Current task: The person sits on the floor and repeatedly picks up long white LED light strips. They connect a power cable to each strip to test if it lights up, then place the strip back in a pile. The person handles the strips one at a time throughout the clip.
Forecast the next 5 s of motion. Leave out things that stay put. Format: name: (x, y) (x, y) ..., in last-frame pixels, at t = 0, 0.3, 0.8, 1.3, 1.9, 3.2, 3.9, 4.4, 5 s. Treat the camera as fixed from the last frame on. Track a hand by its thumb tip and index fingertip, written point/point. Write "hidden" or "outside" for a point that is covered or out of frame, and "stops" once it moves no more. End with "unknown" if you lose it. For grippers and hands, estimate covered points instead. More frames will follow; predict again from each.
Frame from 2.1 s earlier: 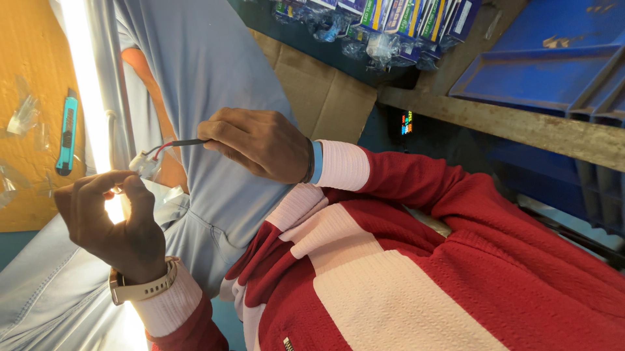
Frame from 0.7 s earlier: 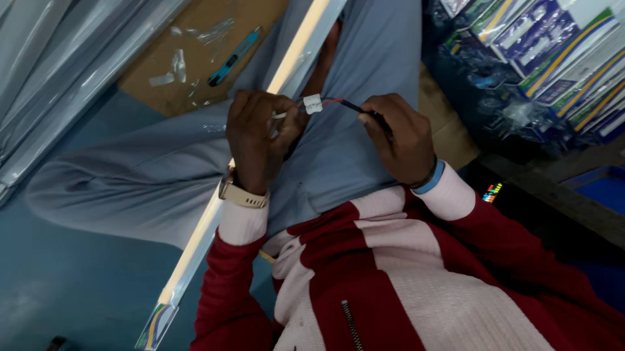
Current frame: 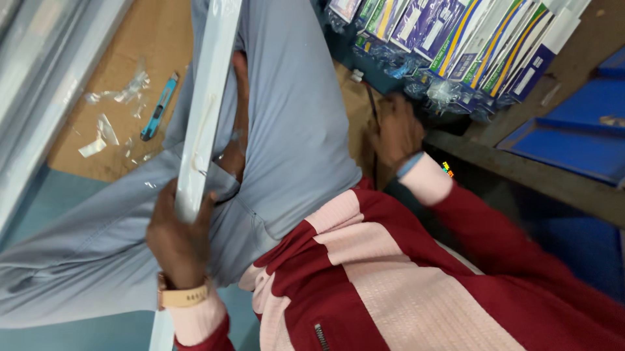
long white LED light strip: (212, 88) (305, 39) outside outside outside hidden hidden hidden hidden
long white LED light strip: hidden hidden hidden hidden hidden (91, 43) (190, 30) (165, 19) (173, 36)
left hand: (217, 190)/(180, 175) (266, 187)/(241, 156) (312, 193)/(291, 155) (356, 39)/outside outside (66, 99)/(43, 85) (164, 204)/(83, 156) (193, 158)/(190, 138) (203, 144)/(202, 132)
right hand: (372, 124)/(381, 106) (312, 148)/(315, 118) outside outside outside (206, 99)/(188, 60) outside (215, 127)/(206, 130) (222, 145)/(219, 139)

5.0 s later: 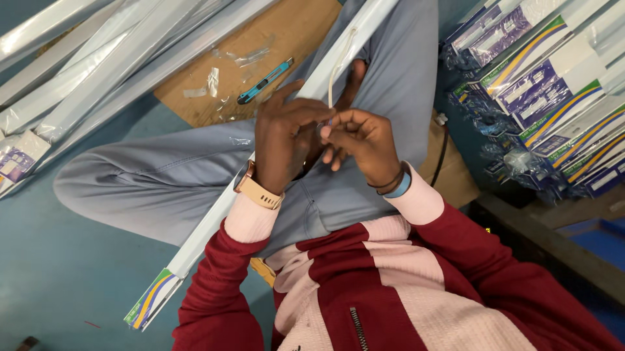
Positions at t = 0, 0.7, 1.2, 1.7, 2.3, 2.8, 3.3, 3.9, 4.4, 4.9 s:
black power cable with white connector: (446, 137) (446, 137) (446, 137) (446, 137) (446, 137) (446, 137) (452, 142) (417, 118) (411, 119) (412, 121)
long white LED light strip: (352, 37) (354, 40) (358, 36) (352, 39) (355, 41) (354, 41) (368, 41) (365, 42) (364, 44) (370, 47)
left hand: (322, 124)/(329, 114) (358, 113)/(359, 104) (360, 101)/(359, 94) (356, 94)/(356, 93) (361, 102)/(358, 100) (359, 103)/(357, 100) (359, 107)/(358, 100) (365, 107)/(363, 106) (367, 108)/(361, 110) (370, 111)/(364, 110)
right hand: (329, 132)/(327, 127) (392, 101)/(389, 99) (374, 103)/(371, 102) (412, 93)/(410, 87) (375, 102)/(380, 100) (438, 113)/(443, 110) (450, 146)/(459, 146) (415, 129)/(426, 121) (411, 130)/(421, 123) (413, 132)/(421, 128)

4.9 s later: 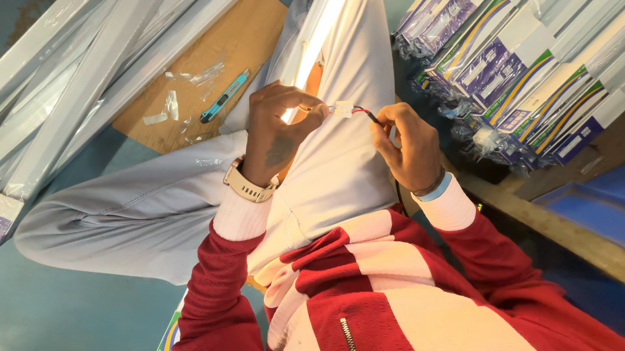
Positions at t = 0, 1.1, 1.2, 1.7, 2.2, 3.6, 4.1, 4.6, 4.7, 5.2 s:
black power cable with white connector: (371, 115) (373, 121) (374, 121) (372, 121) (398, 127) (415, 117) stops
long white LED light strip: (312, 41) (350, 47) (352, 47) (352, 45) (350, 29) outside outside outside hidden hidden
long white LED light strip: hidden hidden hidden hidden hidden outside outside (126, 18) (88, 56) (259, 66)
left hand: (325, 110)/(319, 110) (328, 110)/(328, 106) (329, 110)/(328, 106) (330, 108)/(329, 103) (333, 108)/(330, 105) (382, 173)/(386, 86) (154, 96)/(114, 58) (111, 88)/(80, 53) (112, 95)/(76, 61) (187, 190)/(158, 166)
right hand: (375, 124)/(383, 120) (375, 131)/(388, 123) (376, 131)/(389, 123) (375, 131)/(388, 124) (402, 136)/(412, 131) (484, 27)/outside outside outside outside (289, 58)/(287, 69)

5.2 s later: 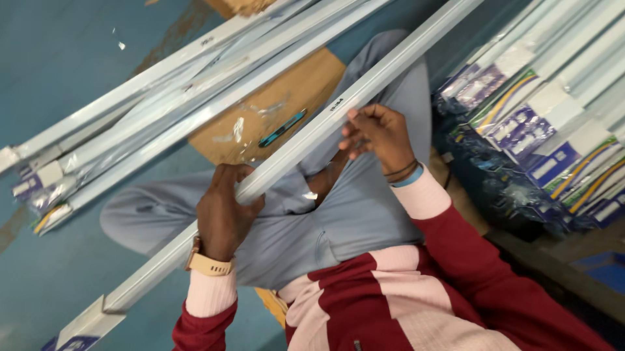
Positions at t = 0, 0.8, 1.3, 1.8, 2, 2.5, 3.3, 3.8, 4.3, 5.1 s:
long white LED light strip: (337, 112) (330, 116) (329, 114) (339, 110) (344, 101) (345, 107) (343, 109) (343, 110) (343, 112) (349, 110)
left hand: (259, 194)/(247, 171) (282, 169)/(275, 163) (289, 172)/(280, 167) (285, 153)/(285, 147) (284, 141)/(285, 133) (300, 156)/(298, 147) (309, 159)/(308, 148) (311, 160)/(309, 151) stops
right hand: (355, 111)/(350, 119) (331, 120)/(321, 132) (329, 119)/(322, 133) (331, 121)/(324, 136) (332, 119)/(323, 131) (339, 120)/(327, 135) (319, 152)/(318, 156) (321, 157)/(321, 153) (335, 146)/(335, 142) (423, 184)/(433, 187)

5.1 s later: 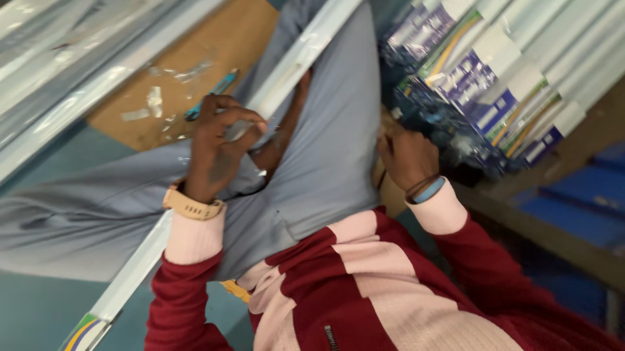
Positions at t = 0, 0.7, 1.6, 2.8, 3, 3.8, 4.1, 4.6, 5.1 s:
black power cable with white connector: (400, 129) (395, 125) (319, 121) (330, 125) (336, 118) (329, 119) (326, 119) (366, 109) (405, 130)
left hand: (262, 131)/(258, 120) (262, 132)/(261, 126) (266, 127)/(263, 122) (277, 128)/(273, 120) (272, 128)/(269, 121) (270, 129)/(267, 122) (271, 128)/(267, 120) (269, 127)/(267, 120) (267, 133)/(245, 100)
right hand: (381, 141)/(391, 143) (394, 140)/(400, 136) (328, 130)/(333, 123) (336, 134)/(341, 127) (338, 132)/(345, 120) (329, 132)/(339, 122) (328, 132)/(337, 122) (370, 121)/(377, 114) (403, 140)/(407, 139)

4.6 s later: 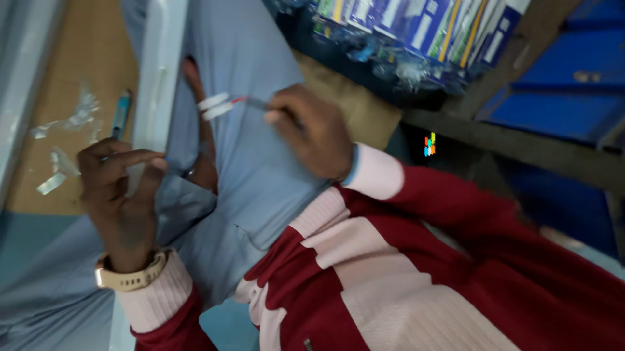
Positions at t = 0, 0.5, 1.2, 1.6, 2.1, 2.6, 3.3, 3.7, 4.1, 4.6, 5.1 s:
black power cable with white connector: (258, 103) (341, 86) (330, 90) stops
long white LED light strip: (161, 68) (155, 83) outside outside outside outside hidden hidden hidden hidden hidden
long white LED light strip: hidden hidden hidden hidden hidden hidden outside outside (35, 142) (126, 96) (118, 89)
left hand: (165, 166)/(156, 161) (161, 176)/(112, 155) (210, 217)/(139, 174) (256, 203)/(217, 155) (217, 203)/(192, 174) (122, 200)/(100, 191) outside outside (47, 215)/outside (129, 241)/(108, 230) (120, 189)/(97, 180)
right hand: (271, 115)/(276, 103) (343, 100)/(348, 96) (236, 32)/(229, 18) (260, 67)/outside outside outside (218, 16)/outside (182, 138)/(194, 128) (105, 145)/(114, 135) (106, 102)/(134, 113) (131, 196)/(132, 178)

